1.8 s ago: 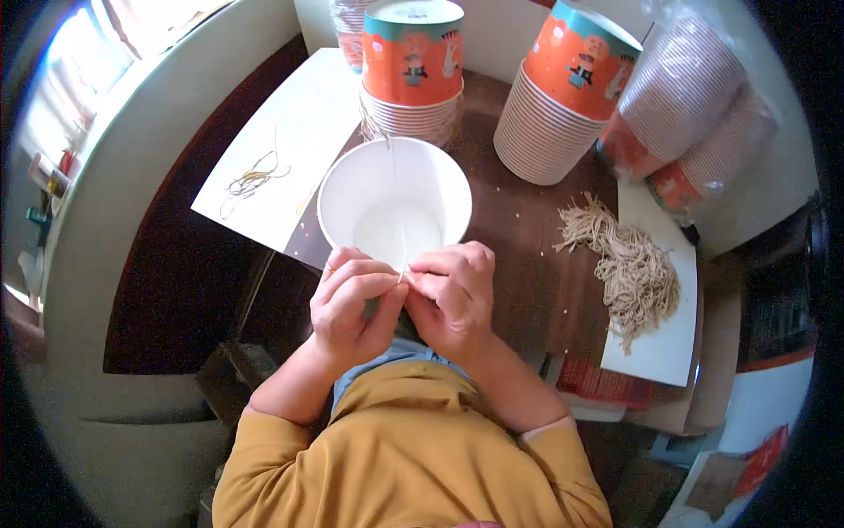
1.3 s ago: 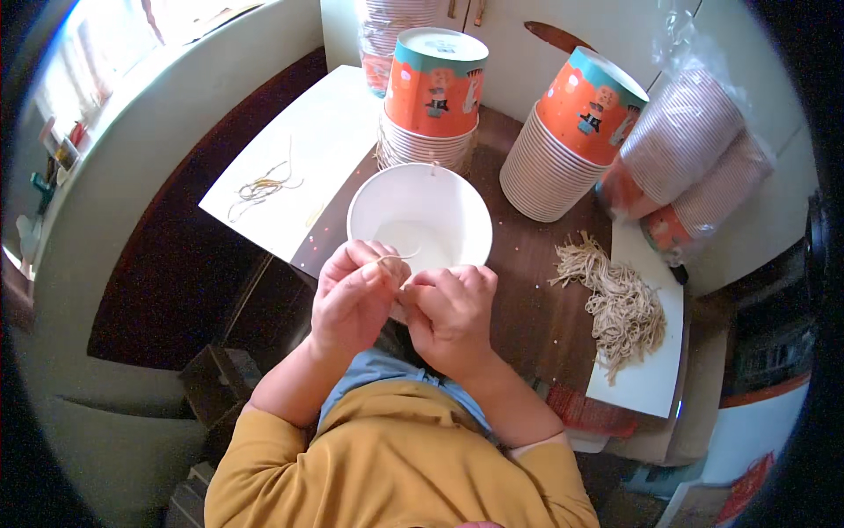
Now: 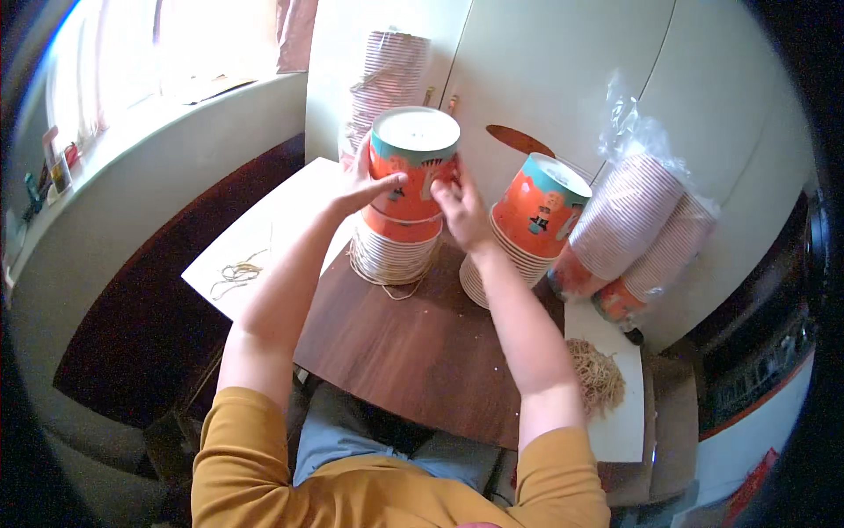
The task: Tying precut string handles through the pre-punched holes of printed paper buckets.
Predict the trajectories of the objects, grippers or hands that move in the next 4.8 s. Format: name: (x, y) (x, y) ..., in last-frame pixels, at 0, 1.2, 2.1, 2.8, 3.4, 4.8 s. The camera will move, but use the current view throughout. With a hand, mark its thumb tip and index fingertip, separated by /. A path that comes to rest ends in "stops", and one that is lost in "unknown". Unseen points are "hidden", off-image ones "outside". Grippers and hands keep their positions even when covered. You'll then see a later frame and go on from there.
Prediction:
orange printed paper bucket: (413, 164) (411, 195) stops
orange printed paper bucket: (542, 206) (539, 223) (447, 334) (447, 334) (447, 334) (438, 360)
beige string handle: hidden hidden hidden (502, 342) (466, 301) (447, 312)
left hand: (403, 180)/(369, 133) (456, 522)/(480, 482) (432, 388)/(447, 377) (484, 365)/(501, 340) (457, 310)/(455, 303) (427, 306)/(422, 306)
right hand: (436, 182)/(447, 149) (677, 146)/(689, 151) (537, 348)/(542, 350) (504, 347)/(498, 346) (471, 310)/(478, 299) (455, 316)/(456, 313)

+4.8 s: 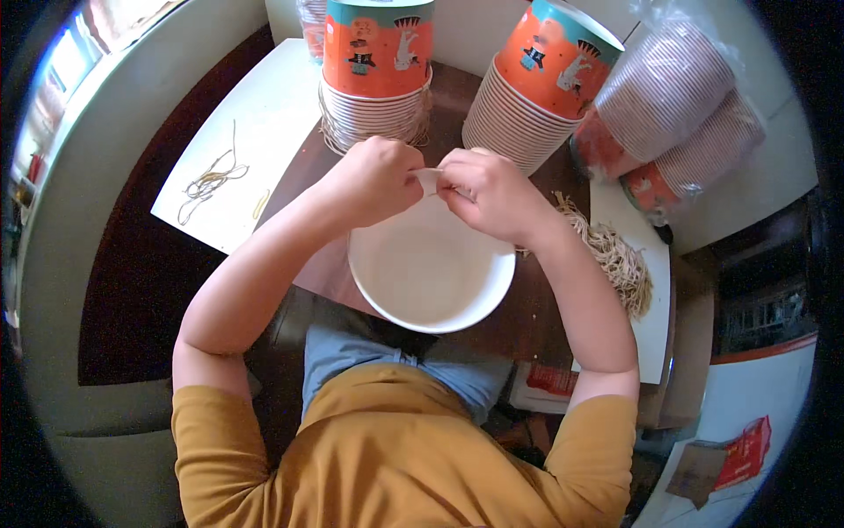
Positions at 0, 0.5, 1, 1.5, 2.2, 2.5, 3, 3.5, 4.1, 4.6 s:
orange printed paper bucket: (431, 253) (420, 260) (449, 260) (458, 245) (461, 245) (462, 245) (464, 244) (440, 201) (422, 192) (413, 191)
beige string handle: (439, 189) (447, 208) (440, 199) (514, 197) (510, 201) (512, 200) (514, 197) (402, 238) (402, 252) (390, 263)
left hand: (411, 183)/(406, 183) (404, 183)/(391, 179) (396, 203)/(401, 195) (373, 216)/(384, 207) (377, 220)/(386, 208) (375, 223)/(389, 207) (379, 223)/(379, 218) (360, 248)/(365, 251) (404, 275)/(411, 255) (379, 272)/(385, 261)
right hand: (450, 194)/(450, 190) (457, 208)/(457, 205) (452, 196)/(454, 193) (424, 218)/(430, 219) (414, 218)/(421, 221) (416, 213)/(418, 215) (403, 216)/(408, 212) (449, 278)/(456, 257) (394, 319)/(385, 303) (405, 264)/(394, 246)

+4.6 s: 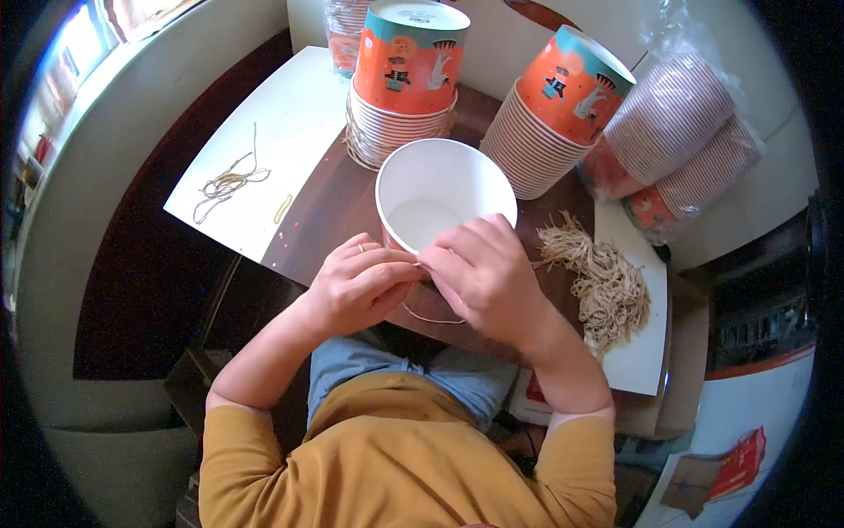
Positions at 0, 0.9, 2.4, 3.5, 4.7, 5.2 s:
orange printed paper bucket: (444, 205) (372, 190) (390, 189) (395, 199) (470, 251) (470, 251)
beige string handle: (422, 272) (386, 267) (389, 269) (381, 269) (454, 198) (473, 238)
left hand: (408, 280)/(418, 270) (379, 268)/(372, 266) (377, 278)/(379, 271) (375, 290)/(373, 284) (409, 179)/(416, 175) (467, 253)/(472, 228)
right hand: (437, 273)/(428, 256) (400, 272)/(402, 262) (402, 261)/(386, 260) (380, 283)/(384, 269) (465, 220)/(459, 247) (485, 234)/(490, 260)

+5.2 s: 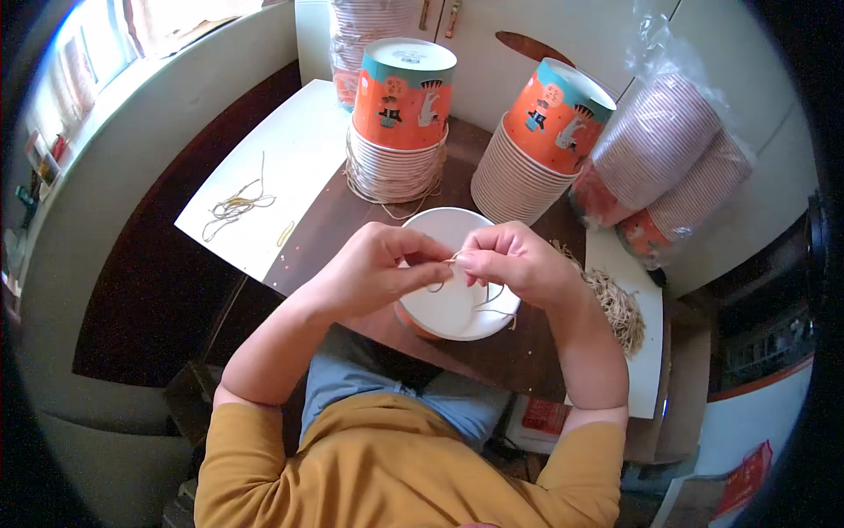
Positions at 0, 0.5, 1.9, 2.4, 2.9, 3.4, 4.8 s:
orange printed paper bucket: (456, 276) (456, 276) (456, 276) (426, 291) (441, 297) (464, 298) (439, 329)
beige string handle: (452, 261) (436, 244) (504, 304) (469, 319) (479, 311) (429, 268) (471, 350)
left hand: (446, 275)/(453, 253) (366, 225)/(370, 218) (407, 228)/(412, 209) (405, 227)/(395, 224) (399, 242)/(401, 234) (387, 262)/(398, 259) (401, 261)/(397, 252)
right hand: (462, 257)/(468, 282) (478, 263)/(481, 286) (471, 220)/(476, 219) (477, 258)/(477, 260) (476, 255)/(481, 256) (441, 273)/(441, 271) (450, 263)/(453, 263)

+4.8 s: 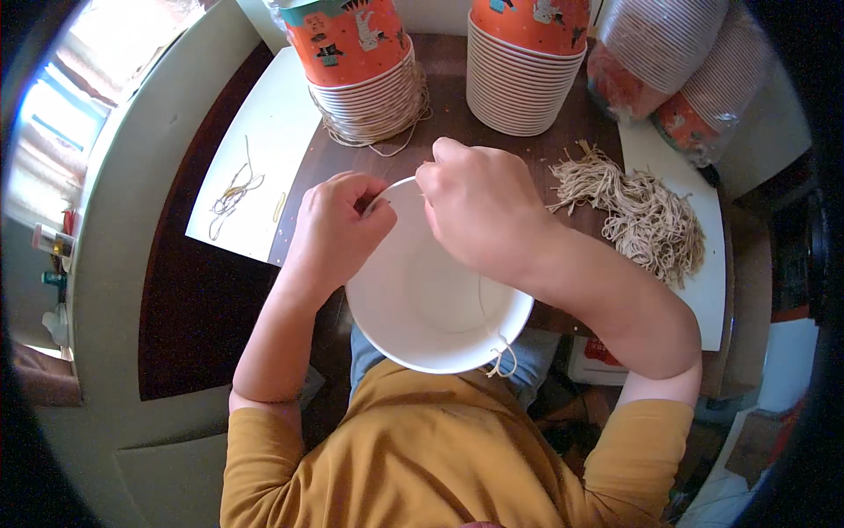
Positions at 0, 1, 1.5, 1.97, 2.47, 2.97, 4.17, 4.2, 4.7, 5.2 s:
orange printed paper bucket: (439, 277) (464, 251) (462, 251) (455, 228) (454, 202) (443, 214) (397, 176) (392, 176) (354, 179) (350, 178)
beige string handle: (481, 297) (395, 216) (388, 220) (402, 220) (410, 245) (392, 229) (382, 252) (377, 239) (331, 208) (355, 219)
left hand: (380, 206)/(378, 196) (371, 219)/(383, 210) (376, 226)/(382, 213) (340, 224)/(351, 230) (392, 257)/(404, 233) (380, 262)/(384, 256) (375, 261)/(374, 255) (376, 261)/(375, 255) (358, 258)/(354, 253) (361, 260)/(353, 253)
right hand: (435, 195)/(440, 193) (411, 215)/(419, 216) (402, 219)/(405, 216) (400, 304)/(428, 227) (442, 292)/(439, 271) (428, 235)/(409, 220) (414, 276)/(405, 262) (414, 271)/(406, 258) (392, 253)/(370, 248) (387, 250)/(370, 247)

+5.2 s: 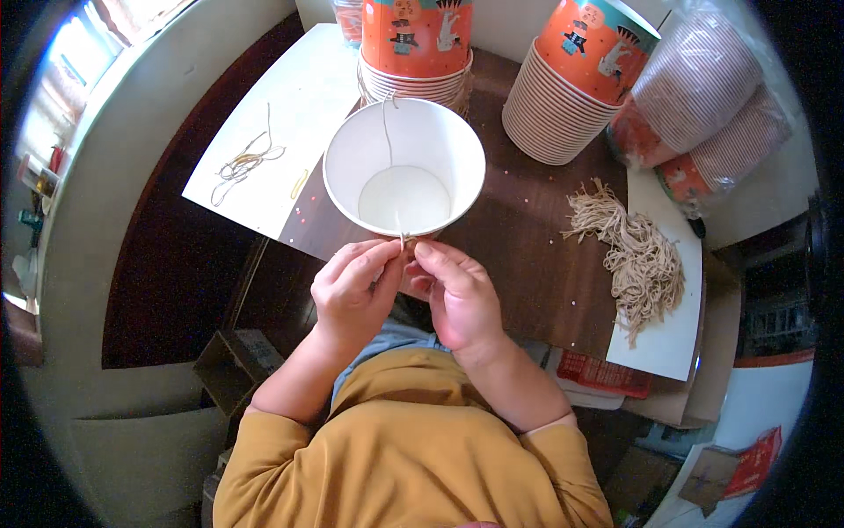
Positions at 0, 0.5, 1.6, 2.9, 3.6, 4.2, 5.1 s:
orange printed paper bucket: (404, 169) (395, 173) (425, 179) (355, 3) (403, 24) (444, 26) (444, 26)
orange printed paper bucket: (595, 49) (595, 49) (595, 49) (595, 49) (595, 49) (617, 30) (493, 181)
beige string handle: (398, 211) (400, 222) (412, 195) (446, 115) hidden hidden hidden
left hand: (397, 253)/(394, 245) (396, 261)/(396, 257) (405, 244)/(400, 242) (276, 41)/(307, 12) (399, 60)/(362, 19) (626, 461)/(678, 377) (521, 496)/(615, 451)
right hand: (425, 248)/(406, 242) (428, 242)/(412, 244) (401, 250)/(414, 234) (489, 80)/outside (469, 78)/(479, 50) outside (548, 220)/(531, 214)

